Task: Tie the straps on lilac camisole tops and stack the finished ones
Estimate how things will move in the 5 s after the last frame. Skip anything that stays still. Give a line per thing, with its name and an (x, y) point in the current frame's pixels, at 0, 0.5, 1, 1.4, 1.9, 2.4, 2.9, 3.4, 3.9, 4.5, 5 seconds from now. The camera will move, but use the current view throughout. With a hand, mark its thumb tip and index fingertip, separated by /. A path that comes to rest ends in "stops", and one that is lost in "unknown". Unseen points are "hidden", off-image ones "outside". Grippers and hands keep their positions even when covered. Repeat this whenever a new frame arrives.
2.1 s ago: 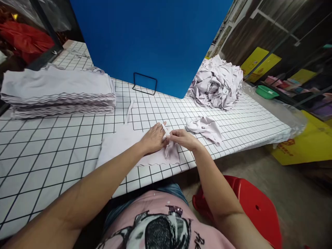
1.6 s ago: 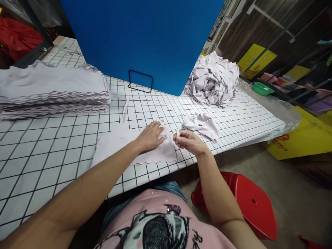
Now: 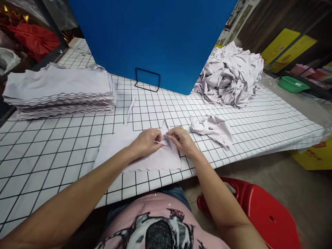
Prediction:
lilac camisole top: (139, 151) (141, 152) (140, 154) (141, 155) (141, 154) (139, 151) (142, 152) (138, 152) (141, 157) (140, 154) (131, 155)
left hand: (162, 144)/(160, 142) (157, 143)/(157, 144) (156, 143)/(157, 145) (155, 143)/(156, 145) (156, 143)/(155, 145) (161, 150)/(164, 144) (164, 159)/(170, 145) (133, 142)/(139, 135) (134, 144)/(139, 131) (128, 134)/(136, 129) (122, 124)/(123, 128)
right hand: (170, 137)/(169, 138) (164, 135)/(164, 137) (156, 140)/(157, 143) (157, 141)/(156, 142) (159, 140)/(160, 143) (163, 113)/(161, 114) (166, 117)/(166, 116) (120, 119)/(124, 119) (131, 151)/(124, 147) (135, 127)/(137, 127) (114, 141)/(119, 140)

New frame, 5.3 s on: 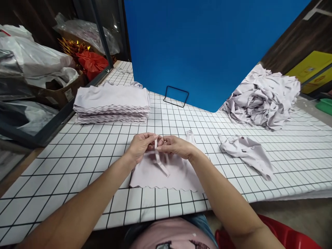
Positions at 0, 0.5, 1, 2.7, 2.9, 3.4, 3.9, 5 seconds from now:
left hand: (161, 136)/(159, 138) (157, 134)/(156, 136) (157, 136)/(156, 135) (155, 142)/(158, 141) (154, 143)/(158, 142) stops
right hand: (156, 150)/(161, 149) (167, 160)/(168, 162) (171, 156)/(169, 153) (164, 148)/(164, 152) (155, 153)/(163, 155) (168, 190)/(175, 191) (175, 203)/(175, 205) (179, 209)/(182, 203)

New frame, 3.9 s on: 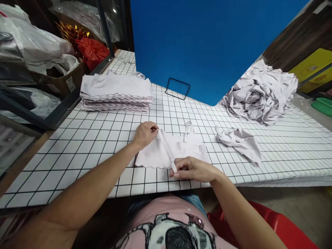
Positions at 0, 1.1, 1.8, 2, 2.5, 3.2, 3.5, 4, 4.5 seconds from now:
left hand: (156, 130)/(158, 131) (154, 131)/(158, 131) (156, 131)/(159, 130) (156, 131)/(158, 130) (164, 136)/(161, 136) (164, 139)/(162, 141) (164, 140)/(164, 143) (164, 144)/(162, 149) (162, 147)/(155, 155)
right hand: (175, 177)/(174, 180) (177, 182)/(180, 178) (178, 174)/(178, 169) (179, 175)/(179, 169) (171, 130)/(172, 128) (164, 136)/(163, 135) (163, 138)/(164, 139) (164, 141)/(167, 144) (173, 131)/(174, 135)

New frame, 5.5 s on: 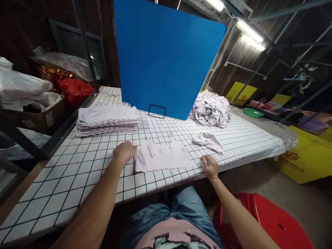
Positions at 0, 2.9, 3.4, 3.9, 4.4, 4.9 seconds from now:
lilac camisole top: (163, 156) (221, 167) (250, 135) stops
lilac camisole top: (209, 142) (209, 142) (210, 140) (186, 150) (174, 153) (171, 155)
left hand: (137, 146)/(132, 151) (224, 150)/(225, 145) (198, 139)/(199, 142) unknown
right hand: (204, 157)/(201, 160) (229, 144)/(223, 146) (232, 135)/(233, 137) (204, 146)/(204, 146) (195, 154)/(194, 153) (185, 164)/(186, 161)

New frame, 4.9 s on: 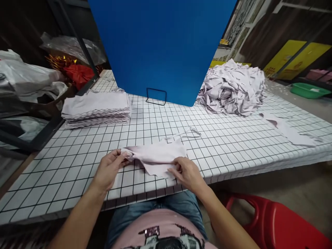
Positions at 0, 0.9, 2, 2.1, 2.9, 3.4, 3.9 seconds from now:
lilac camisole top: (157, 156) (150, 131) (150, 153) (152, 152) (154, 161) (155, 160) (156, 153)
left hand: (130, 152)/(129, 154) (126, 143)/(126, 141) unknown
right hand: (171, 169)/(174, 165) (181, 137)/(180, 138) (155, 147)/(159, 146) (157, 142)/(161, 141) (154, 140)/(158, 145) (159, 139)/(159, 143) (163, 132)/(163, 133)

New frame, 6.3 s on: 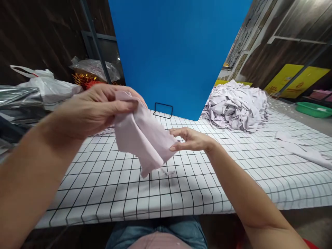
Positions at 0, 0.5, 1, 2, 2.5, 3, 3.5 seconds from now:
lilac camisole top: (145, 138) (154, 108) (164, 130) (161, 165) (160, 168) stops
left hand: (144, 102)/(142, 111) (116, 85)/(116, 89) (124, 101)/(120, 95) (124, 180)/(131, 179) (182, 164)/(183, 154) (184, 164)/(183, 151) (185, 164)/(183, 153)
right hand: (171, 151)/(172, 149) (189, 102)/(190, 104) (201, 114)/(202, 114) (200, 181)/(194, 182) (178, 141)/(184, 144) (177, 133)/(178, 134) (182, 117)/(181, 117)

